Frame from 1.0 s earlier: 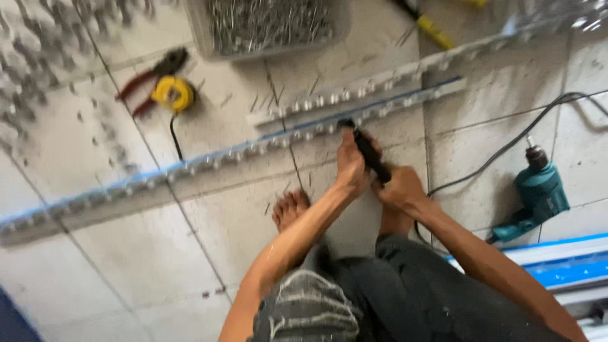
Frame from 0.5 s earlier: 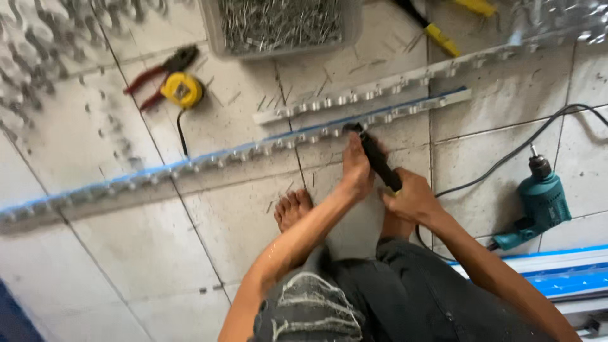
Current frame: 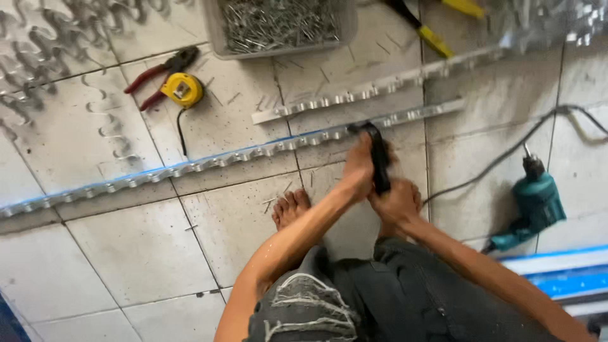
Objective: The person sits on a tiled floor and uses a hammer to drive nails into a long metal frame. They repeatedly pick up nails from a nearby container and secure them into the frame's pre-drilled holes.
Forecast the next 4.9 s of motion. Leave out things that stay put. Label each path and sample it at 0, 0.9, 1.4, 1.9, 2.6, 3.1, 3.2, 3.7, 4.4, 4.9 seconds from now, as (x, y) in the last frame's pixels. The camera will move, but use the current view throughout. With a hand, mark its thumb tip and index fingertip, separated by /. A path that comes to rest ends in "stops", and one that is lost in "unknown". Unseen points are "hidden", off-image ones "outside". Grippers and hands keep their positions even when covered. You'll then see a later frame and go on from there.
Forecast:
black hand riveter with yellow grips: (380, 167) (347, 188) (325, 174) (329, 181) (426, 160) (401, 158) (398, 157) (373, 162) (379, 163) (376, 157)
long metal rail with blue film: (236, 157) (236, 157) (236, 157) (236, 157) (251, 148) (250, 149) (250, 150) (202, 172) (194, 174) (192, 172)
left hand: (368, 124)/(392, 138) (350, 206)/(329, 194) (341, 187)/(325, 174) (351, 189)/(336, 180) (367, 133)/(367, 118) (366, 130)/(367, 121) (365, 130)/(366, 121) (364, 149)/(369, 152) (355, 133)/(374, 154) (350, 129)/(373, 151)
right hand: (368, 181)/(380, 190) outside (353, 86)/(355, 85) (375, 161)/(371, 156) (409, 169)/(426, 154) (391, 165)/(403, 152) (388, 163)/(401, 149) (368, 172)/(382, 120) (383, 198)/(387, 195) (376, 179)/(386, 184)

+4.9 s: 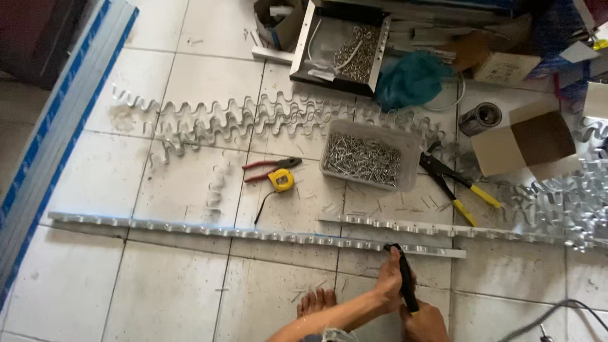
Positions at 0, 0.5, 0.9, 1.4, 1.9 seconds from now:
black hand riveter with yellow grips: (407, 281) (409, 281) (409, 286) (409, 291) (402, 253)
left hand: (393, 246)/(408, 271) (395, 246)/(411, 272) (391, 246)/(405, 266) (373, 236)/(404, 259) (398, 257)/(393, 255)
right hand: (401, 306)/(408, 316) (405, 308)/(411, 318) (409, 317)/(420, 296) (401, 309)/(411, 323) (397, 193)/(405, 206)

